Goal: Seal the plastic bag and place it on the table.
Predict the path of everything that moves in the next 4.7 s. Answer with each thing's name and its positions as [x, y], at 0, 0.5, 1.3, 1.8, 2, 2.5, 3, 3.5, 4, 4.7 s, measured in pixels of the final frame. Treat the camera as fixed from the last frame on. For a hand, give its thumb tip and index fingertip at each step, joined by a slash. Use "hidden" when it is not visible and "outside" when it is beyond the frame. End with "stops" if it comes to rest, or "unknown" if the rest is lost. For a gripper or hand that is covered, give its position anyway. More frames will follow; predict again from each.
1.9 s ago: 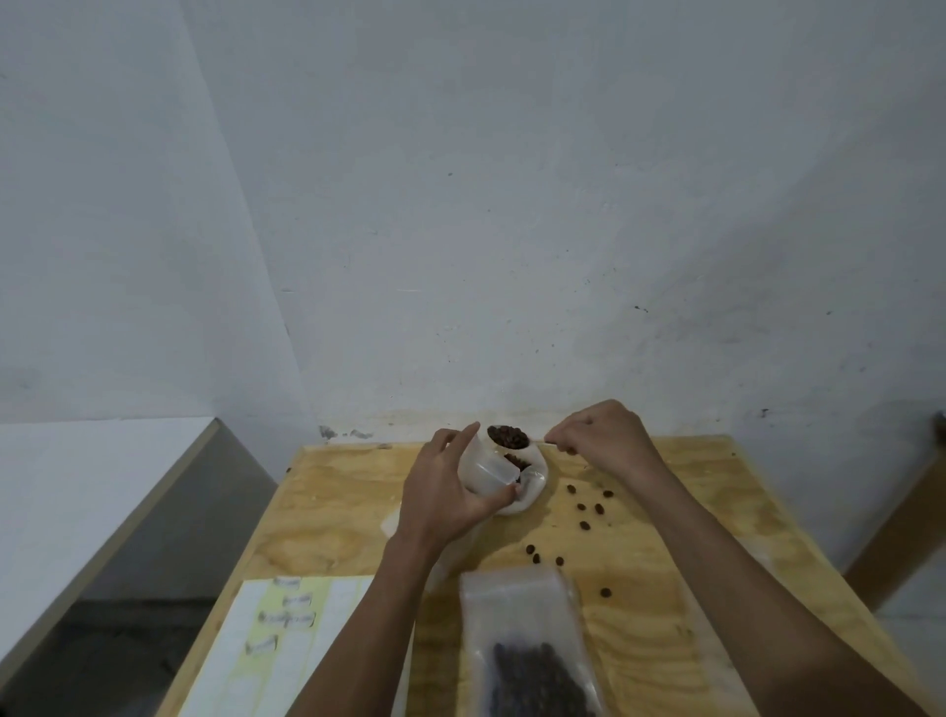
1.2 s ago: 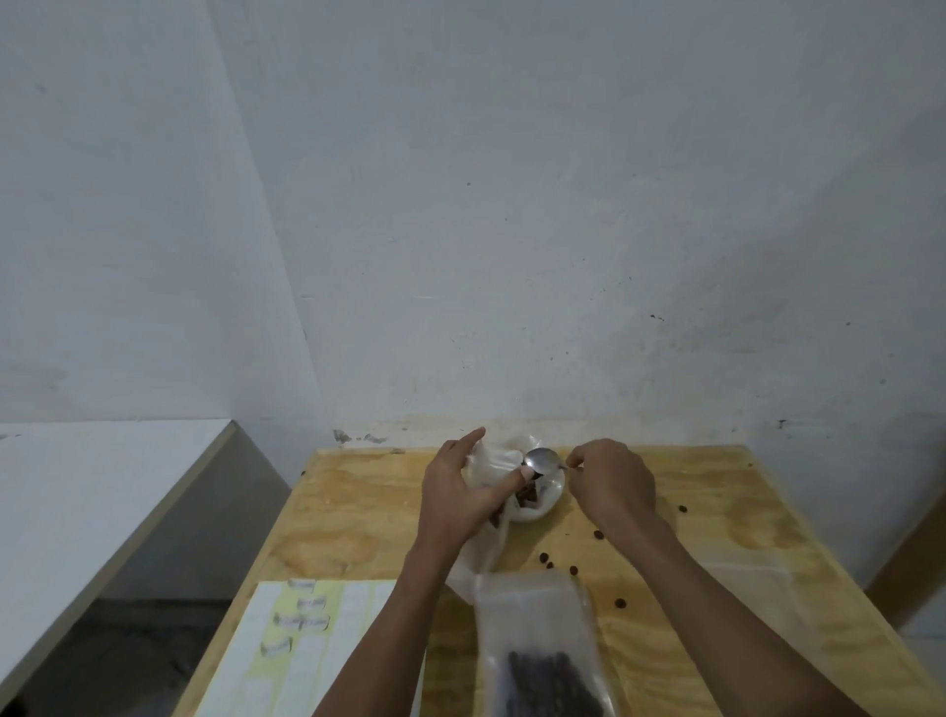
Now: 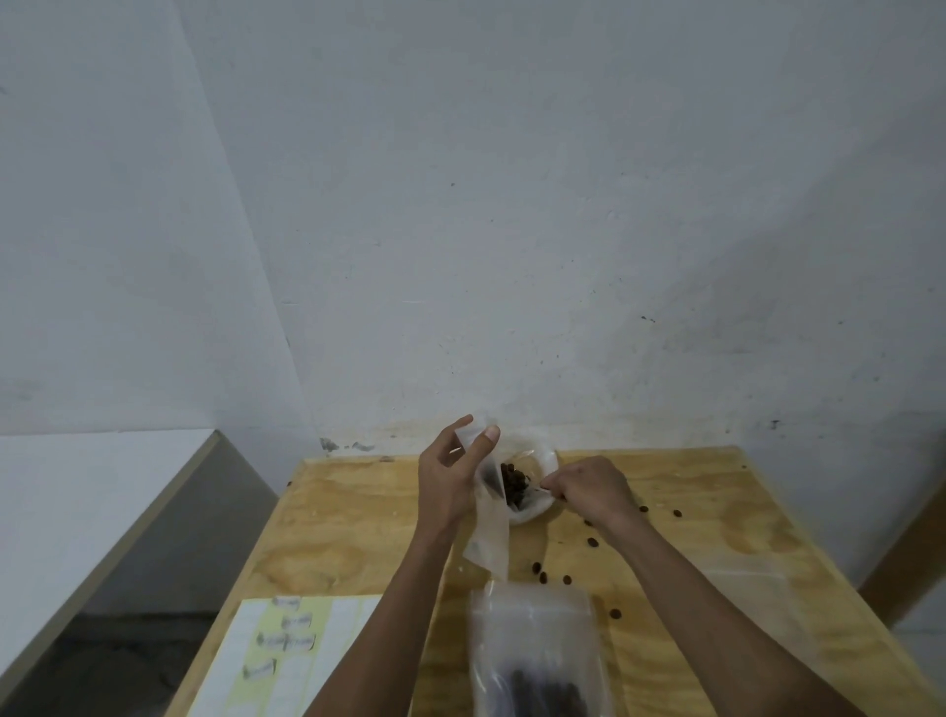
clear plastic zip bag: [489, 503] [470, 527] [483, 499] [473, 501] [475, 500] [506, 478] [559, 516] [546, 522] [523, 536] [539, 565]
metal spoon: [534, 486] [539, 451] [549, 460] [521, 483] [535, 488] stops
left hand: [495, 432]/[479, 419] [522, 467]/[477, 407] [533, 498]/[486, 427] [496, 441]/[441, 393] [490, 437]/[431, 395] [464, 394]/[455, 379] [506, 403]/[489, 375] [517, 400]/[515, 390] [483, 413]/[496, 386] [479, 445]/[493, 420]
right hand: [548, 493]/[560, 508] [568, 461]/[589, 469] [581, 464]/[569, 469] [552, 486]/[543, 499] [545, 477]/[537, 472] [526, 424]/[519, 419] [560, 391]/[579, 351] [542, 398]/[538, 387] [552, 416]/[533, 388] [539, 439]/[525, 422]

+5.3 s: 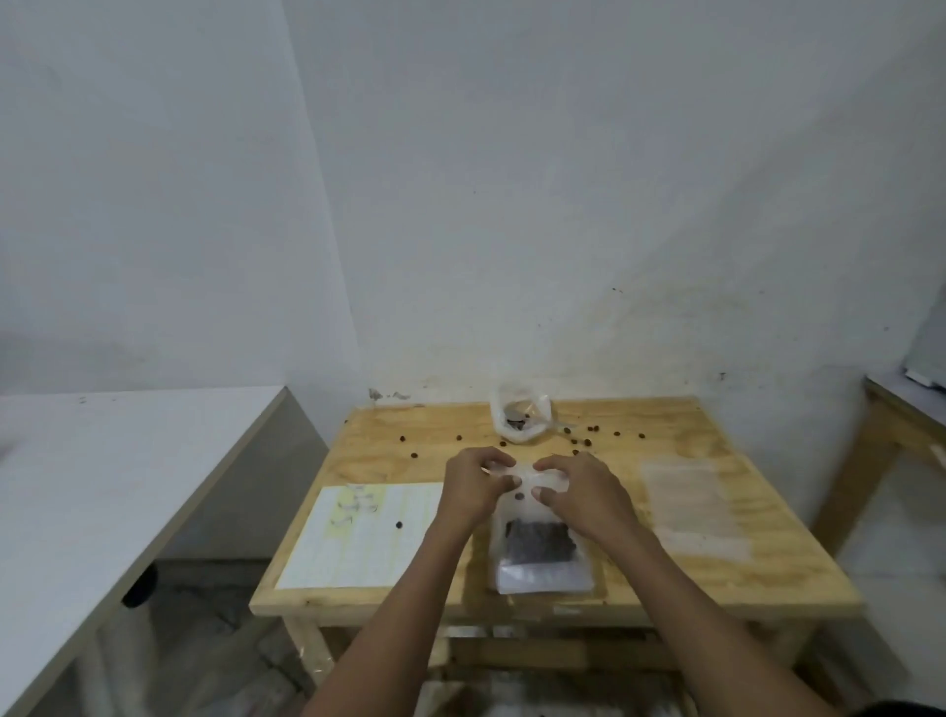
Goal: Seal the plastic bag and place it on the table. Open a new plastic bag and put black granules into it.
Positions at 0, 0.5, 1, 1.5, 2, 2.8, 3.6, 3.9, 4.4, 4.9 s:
clear plastic zip bag: [692, 507] [692, 507] [692, 507] [692, 507] [691, 506] [548, 396] [518, 369] [521, 373] [513, 390] [482, 418]
left hand: [518, 480]/[513, 467] [515, 483]/[512, 475] [501, 457]/[503, 459] [668, 454]/[652, 442] [650, 468]/[662, 453] [527, 329]/[513, 339] [515, 343]/[498, 340] [514, 350]/[508, 349] [498, 366]/[513, 353] [495, 377]/[504, 358]
right hand: [533, 485]/[535, 461] [533, 487]/[546, 470] [533, 470]/[546, 460] [683, 452]/[691, 447] [713, 472]/[705, 455] [568, 384]/[536, 356] [517, 361]/[519, 336] [531, 358]/[522, 343] [522, 359]/[508, 349] [525, 370]/[510, 350]

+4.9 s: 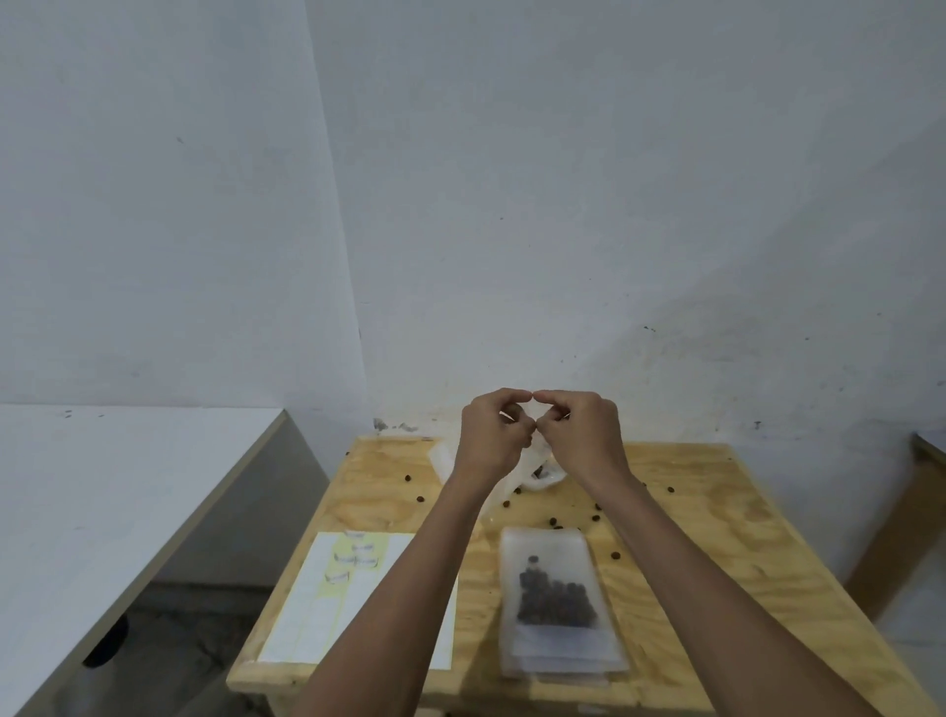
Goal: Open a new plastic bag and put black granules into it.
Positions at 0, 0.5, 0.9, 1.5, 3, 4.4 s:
clear plastic zip bag: [503, 473] [537, 460] [538, 428] [525, 441] [535, 466] [514, 468]
metal spoon: [566, 469] [566, 469] [566, 469] [566, 469] [560, 458] [556, 436]
left hand: [517, 424]/[528, 403] [525, 420]/[538, 410] [573, 453]/[541, 385] [556, 443]/[515, 385] [569, 473]/[543, 417] [541, 471]/[509, 427]
right hand: [552, 419]/[535, 395] [569, 415]/[545, 402] [562, 423]/[539, 391] [572, 395]/[564, 384] [570, 464]/[562, 463] [590, 437]/[583, 447]

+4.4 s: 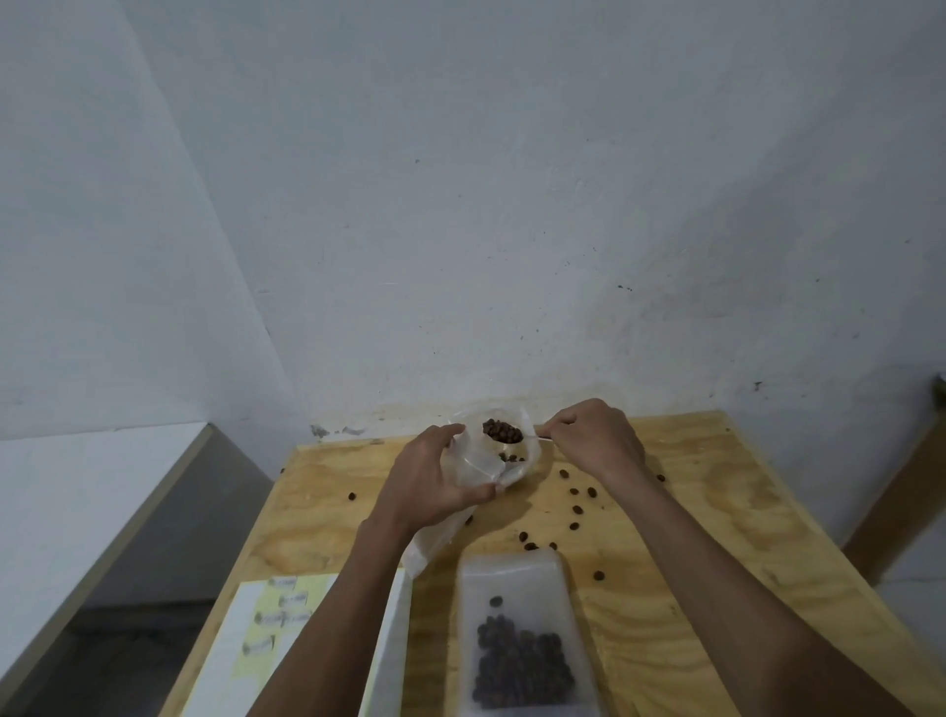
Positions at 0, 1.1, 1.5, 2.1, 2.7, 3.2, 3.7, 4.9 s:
clear plastic zip bag: [466, 488] [483, 480] [472, 486] [460, 489] [459, 495] [469, 508] [494, 466] [459, 505]
metal spoon: [519, 435] hidden hidden [529, 429] [503, 440] [541, 452] hidden [505, 435]
left hand: [501, 486]/[463, 426] [528, 434]/[480, 385] [519, 450]/[476, 393] [507, 479]/[467, 415] [515, 471]/[464, 399] [519, 463]/[473, 413] [519, 409]/[501, 391] [511, 466]/[459, 407]
right hand: [561, 431]/[554, 442] [547, 459]/[529, 465] [551, 458]/[540, 469] [565, 426]/[550, 436] [537, 430]/[523, 428] [583, 463]/[567, 464] [555, 463]/[540, 464] [547, 428]/[527, 429]

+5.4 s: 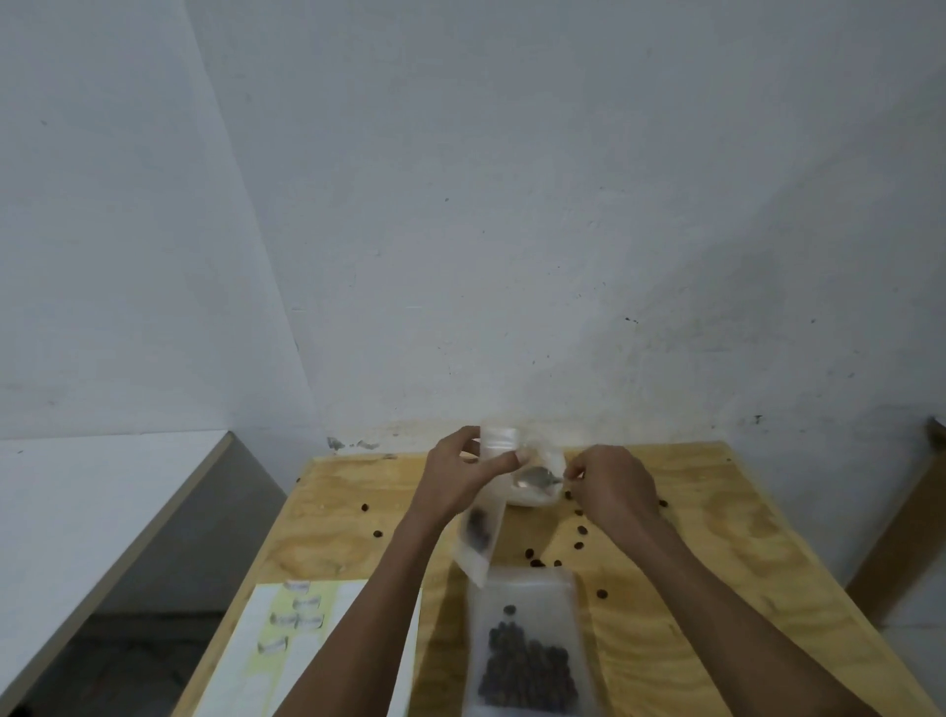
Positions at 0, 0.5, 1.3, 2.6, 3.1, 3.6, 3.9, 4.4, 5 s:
clear plastic zip bag: [485, 509] [523, 455] [469, 512] [505, 486] [494, 474] [462, 504] [453, 512] [457, 512] [500, 475]
metal spoon: [548, 479] [547, 477] [545, 473] hidden hidden [534, 475] [526, 429] [521, 426] [528, 459]
left hand: [522, 451]/[503, 445] [525, 398]/[522, 402] [513, 461]/[489, 444] [531, 427]/[510, 422] [513, 414]/[500, 417] [490, 442]/[471, 446] [507, 476]/[464, 422] [505, 479]/[455, 421] [518, 416]/[501, 423]
right hand: [583, 480]/[570, 482] [567, 493]/[565, 501] [578, 481]/[577, 498] [563, 500]/[548, 496] [551, 511]/[553, 515] [566, 484]/[569, 497] [564, 439]/[564, 446] [564, 427]/[547, 421] [553, 509]/[538, 508]

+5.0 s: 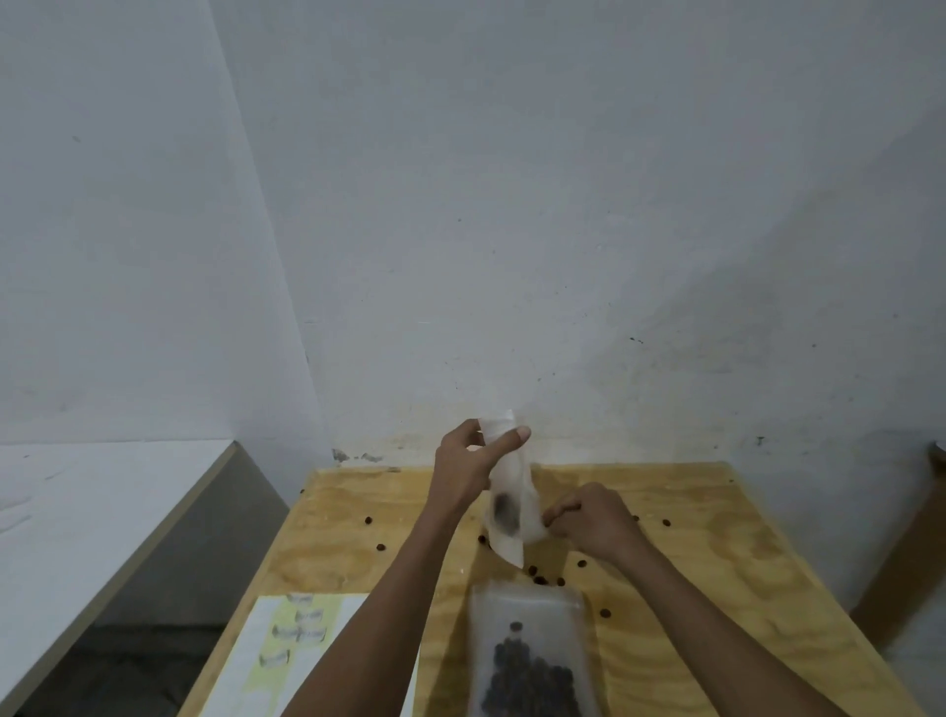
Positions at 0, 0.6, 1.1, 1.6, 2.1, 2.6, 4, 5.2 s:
clear plastic zip bag: [506, 491] [473, 515] [454, 523] [453, 530] [446, 515] [468, 499] [519, 505] [485, 535]
metal spoon: [533, 476] [539, 507] [523, 446] [491, 453] [546, 434] [576, 500] [617, 608] [617, 608]
left hand: [524, 432]/[507, 439] [496, 456]/[484, 452] [497, 479]/[461, 435] [507, 481]/[450, 420] [485, 459]/[429, 412] [501, 443]/[454, 404] [475, 402]/[480, 387] [463, 452]/[468, 428]
right hand: [556, 526]/[541, 525] [563, 506]/[550, 513] [564, 458]/[568, 465] [542, 445]/[518, 444] [586, 445]/[573, 436] [613, 505]/[595, 502] [514, 397]/[515, 381] [502, 452]/[488, 431]

